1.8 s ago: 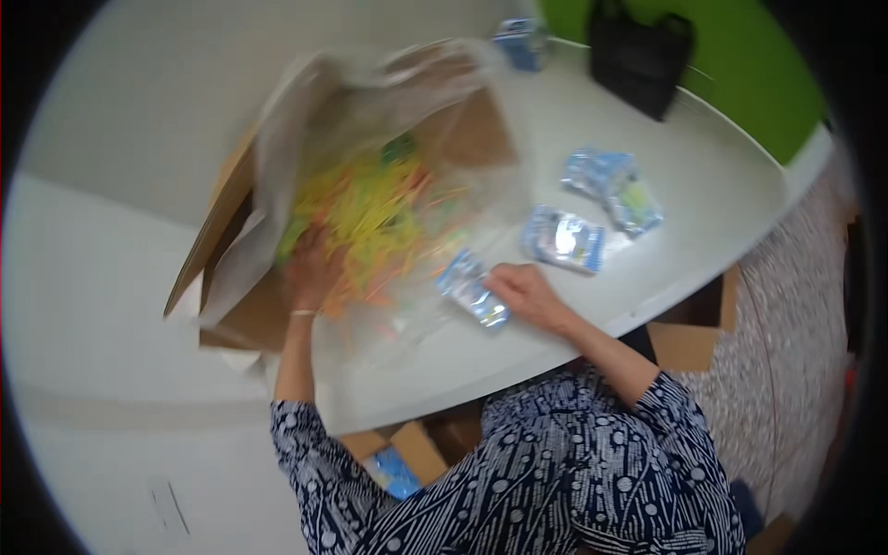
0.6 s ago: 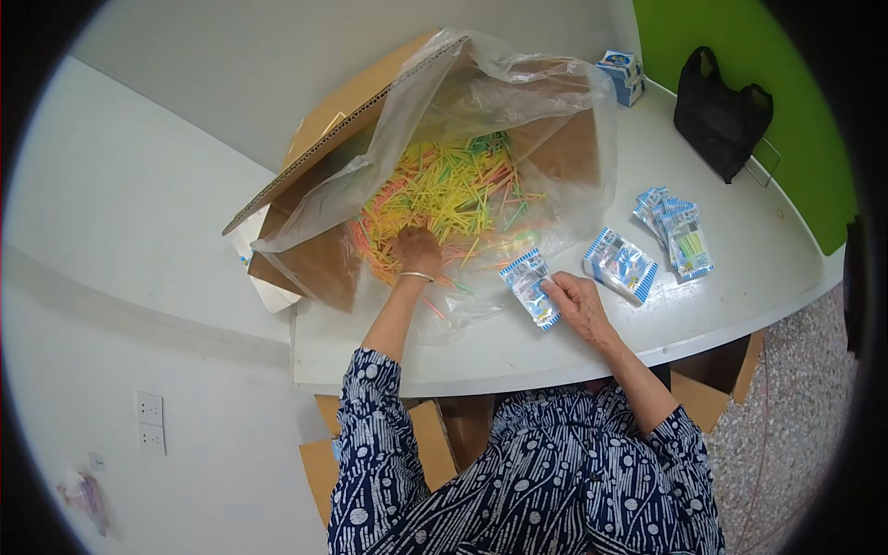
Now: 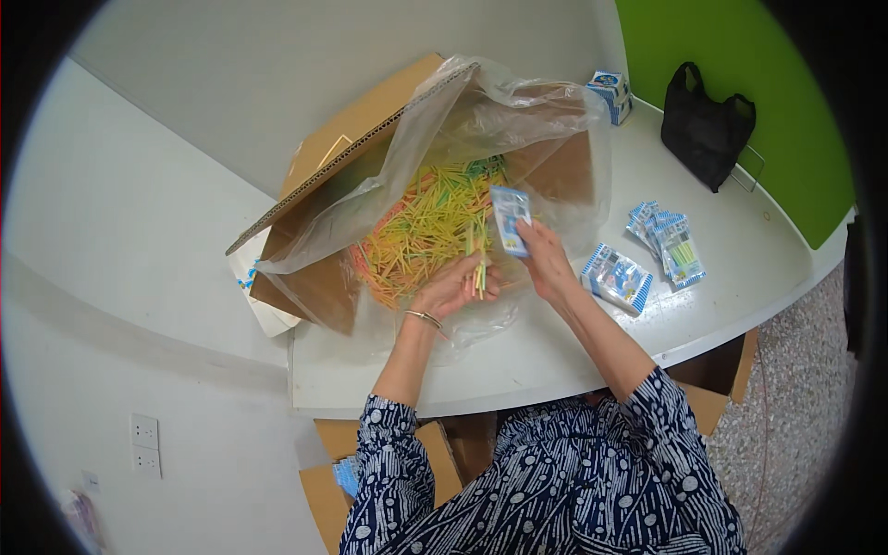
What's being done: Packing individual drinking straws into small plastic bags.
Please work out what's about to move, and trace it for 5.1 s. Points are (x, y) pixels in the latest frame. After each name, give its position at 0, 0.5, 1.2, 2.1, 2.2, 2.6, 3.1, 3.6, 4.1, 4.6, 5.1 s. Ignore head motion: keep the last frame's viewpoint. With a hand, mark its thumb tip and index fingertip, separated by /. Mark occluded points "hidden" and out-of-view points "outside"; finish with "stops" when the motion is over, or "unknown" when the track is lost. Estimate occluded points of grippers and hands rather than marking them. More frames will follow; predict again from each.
small blue-and-clear plastic bag: (512, 221) (473, 231) (523, 254) (522, 269) (523, 269) (522, 274) (529, 292) (535, 300) (534, 316) (532, 319) (536, 324)
bunch of yellow and orange straws: (479, 264) (496, 281) (470, 253) (467, 254) (464, 251) (452, 240) (465, 238) (489, 261) (499, 283) (478, 287) (481, 284)
left hand: (477, 251)/(490, 259) (500, 255)/(513, 265) (467, 228)/(477, 231) (472, 241)/(476, 243) (468, 238)/(474, 238) (450, 226)/(458, 228) (445, 213)/(462, 218) (479, 240)/(494, 241) (500, 269)/(506, 268) (463, 265)/(477, 262) (465, 266)/(481, 264)
right hand: (518, 222)/(506, 223) (480, 227)/(472, 234) (533, 248)/(528, 256) (533, 265)/(529, 273) (534, 265)/(530, 274) (532, 271)/(530, 281) (537, 290)/(531, 301) (545, 297)/(543, 306) (543, 310)/(552, 315) (545, 315)/(553, 320) (545, 321)/(555, 329)

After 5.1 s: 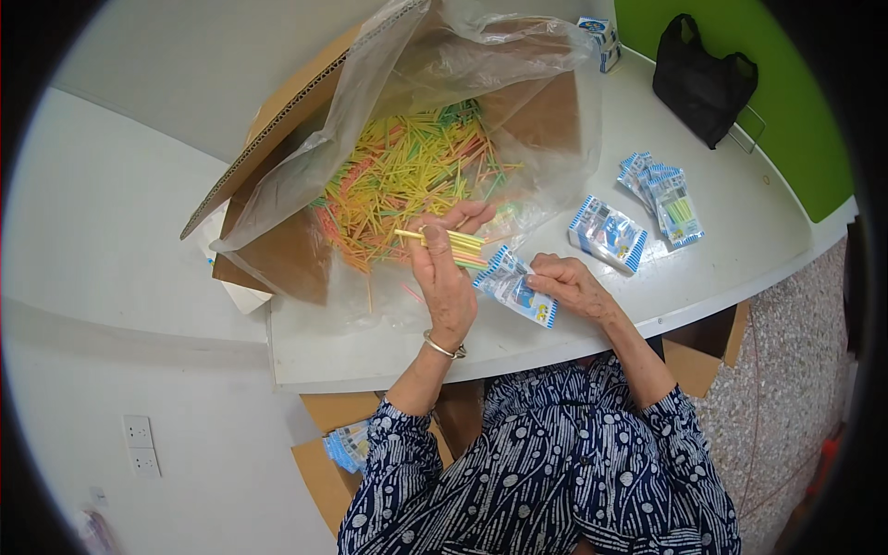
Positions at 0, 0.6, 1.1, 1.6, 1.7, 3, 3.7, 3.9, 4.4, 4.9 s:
small blue-and-clear plastic bag: (518, 286) (520, 290) (515, 267) (520, 270) (524, 269) (529, 279) (625, 215) (673, 208) (674, 197) (674, 197)
bunch of yellow and orange straws: (452, 246) (474, 257) (521, 275) (527, 276) (530, 275) (533, 287) (617, 239) (633, 229) (675, 202) (675, 202)
left hand: (433, 225)/(452, 222) (477, 246)/(496, 245) (503, 254)/(497, 225) (524, 256)/(518, 230) (530, 258)/(522, 232) (481, 207)/(473, 186) (521, 250)/(524, 227) (527, 260)/(532, 244) (540, 269)/(544, 256) (547, 252)/(547, 237)
right hand: (528, 282)/(539, 291) (530, 287)/(540, 290) (534, 266)/(529, 272) (522, 291)/(529, 295) (522, 291)/(529, 296) (524, 286)/(527, 300) (625, 229)/(626, 229) (662, 208)/(668, 195) (614, 233)/(630, 212) (624, 222)/(626, 213)

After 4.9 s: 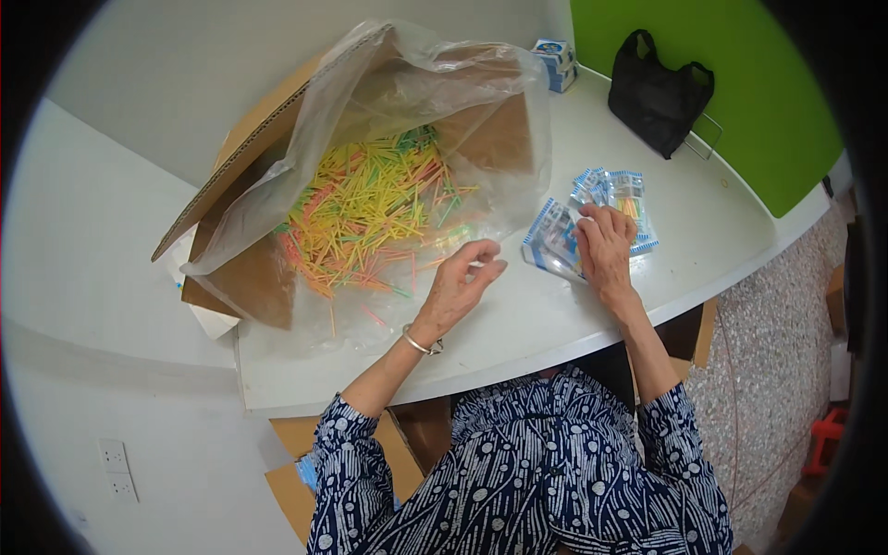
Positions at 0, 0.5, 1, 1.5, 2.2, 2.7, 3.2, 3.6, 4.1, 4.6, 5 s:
small blue-and-clear plastic bag: (559, 239) (492, 293) (476, 296) (467, 297) (471, 292) (471, 211) (460, 196) (449, 193) (463, 211) (483, 245) (485, 256)
bunch of yellow and green straws: hidden hidden hidden hidden (361, 174) (390, 199) (427, 215) (416, 210) (390, 196) (401, 194) (435, 207)
left hand: (502, 267)/(502, 253) (478, 275)/(478, 267) (451, 267)/(454, 263) (379, 181)/(357, 176) (368, 180)/(358, 173) (375, 172)/(388, 170) (437, 201)/(428, 189) (416, 191)/(419, 185) (395, 183)/(404, 186) (395, 168)/(411, 175) (425, 175)/(445, 185)
right hand: (578, 234)/(579, 225) (502, 287)/(506, 275) (488, 294)/(494, 293) (483, 295)/(492, 298) (483, 290)/(489, 294) (478, 219)/(467, 220) (462, 201)/(451, 197) (458, 196)/(448, 193) (477, 213)/(471, 216) (494, 249)/(488, 260) (496, 260)/(488, 269)

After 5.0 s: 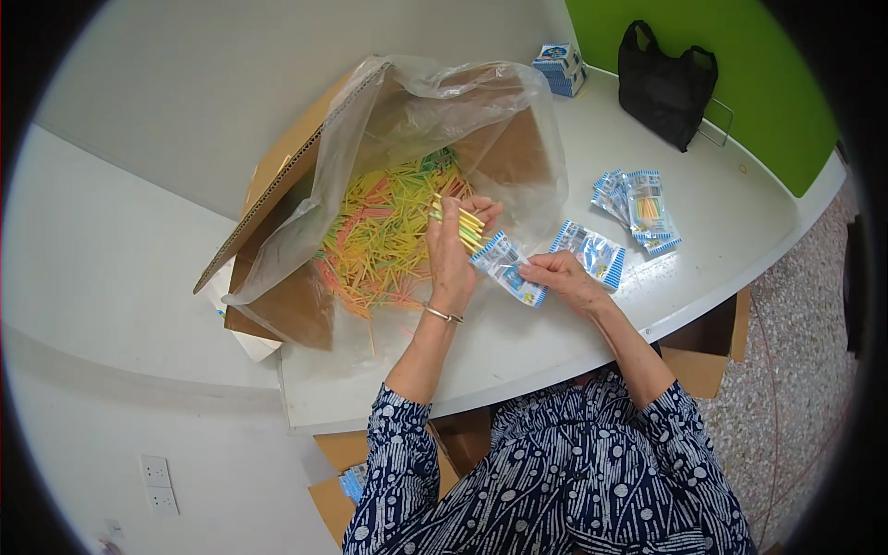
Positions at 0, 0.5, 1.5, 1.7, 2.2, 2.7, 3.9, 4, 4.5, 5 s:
small blue-and-clear plastic bag: (509, 269) (517, 272) (524, 289) (523, 296) (512, 272) (506, 272) (544, 265) (544, 261) (553, 267) (637, 201)
bunch of yellow and green straws: (459, 226) (468, 239) (469, 265) (482, 269) (507, 268) (509, 281) (545, 275) (547, 272) (558, 276) (640, 206)
left hand: (446, 196)/(467, 204) (466, 219)/(480, 219) (466, 250)/(475, 250) (491, 261)/(497, 264) (480, 240)/(493, 232) (500, 256)/(495, 233) (531, 253)/(522, 228) (533, 247)/(522, 224) (551, 255)/(539, 223) (527, 263)/(514, 228)
right hand: (522, 271)/(516, 281) (527, 273)/(522, 285) (531, 287)/(534, 298) (529, 290)/(532, 302) (522, 273)/(515, 280) (515, 276)/(504, 275) (541, 279)/(535, 272) (541, 281)/(535, 275) (551, 284)/(545, 280) (632, 212)/(636, 204)

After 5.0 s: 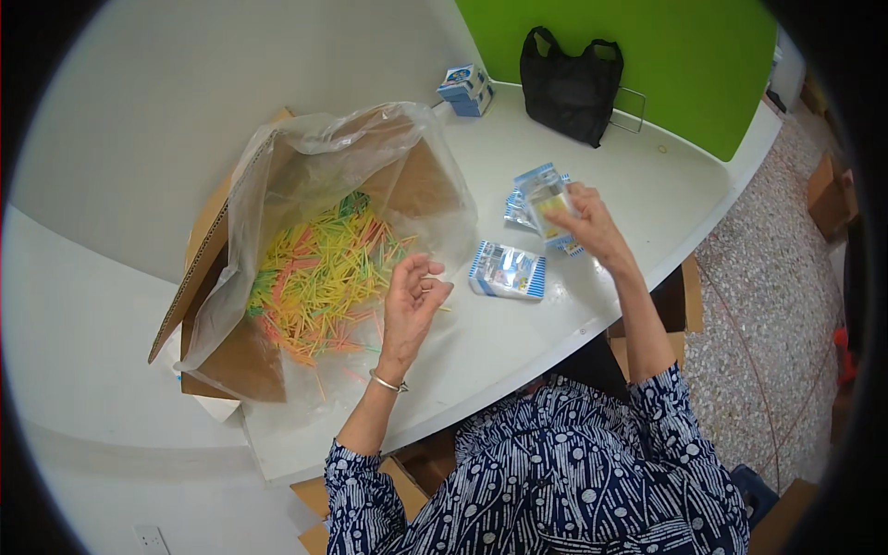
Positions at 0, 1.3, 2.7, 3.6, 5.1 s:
small blue-and-clear plastic bag: (508, 271) (483, 289) (406, 357) (406, 358) (405, 291)
bunch of mostly yellow straws: hidden hidden hidden (310, 286) (321, 267)
left hand: (446, 289)/(429, 257) (457, 299)/(457, 295) (344, 312)/(333, 282) (338, 297)/(332, 280) (322, 247)/(340, 248)
right hand: (547, 217)/(552, 207) (492, 291)/(488, 276) (414, 345)/(416, 339) (415, 350)/(411, 343) (421, 283)/(423, 296)

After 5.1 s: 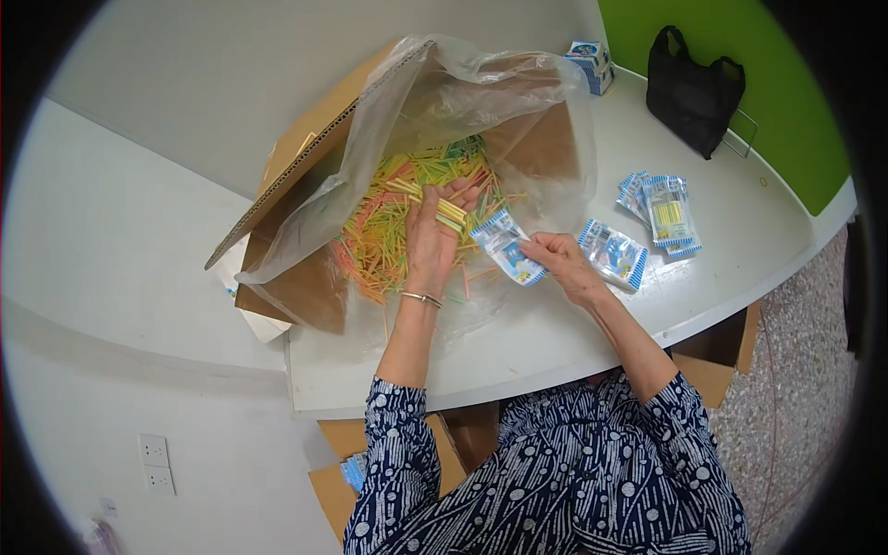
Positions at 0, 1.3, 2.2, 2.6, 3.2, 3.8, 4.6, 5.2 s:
small blue-and-clear plastic bag: (509, 248) (518, 263) (534, 270) (560, 265) (665, 198) (667, 209) stops
small blue-and-clear plastic bag: (613, 254) (613, 254) (613, 254) (613, 254) (613, 254) (594, 245) (549, 287) (496, 296)
bunch of mostly yellow straws: (430, 203) (508, 245) (533, 278) (561, 276) (667, 207) stops
left hand: (429, 185)/(447, 190) (480, 207)/(487, 203) (530, 249)/(529, 228) (549, 260)/(553, 214) (543, 259)/(538, 224) (563, 256)/(555, 231) (529, 267)/(532, 261) (438, 233)/(454, 207)
right hand: (523, 245)/(521, 259) (534, 261)/(525, 264) (532, 271)/(529, 277) (559, 264)/(551, 272) (655, 209)/(672, 187) (595, 254)/(599, 240) (551, 276)/(555, 275) (508, 289)/(511, 281)

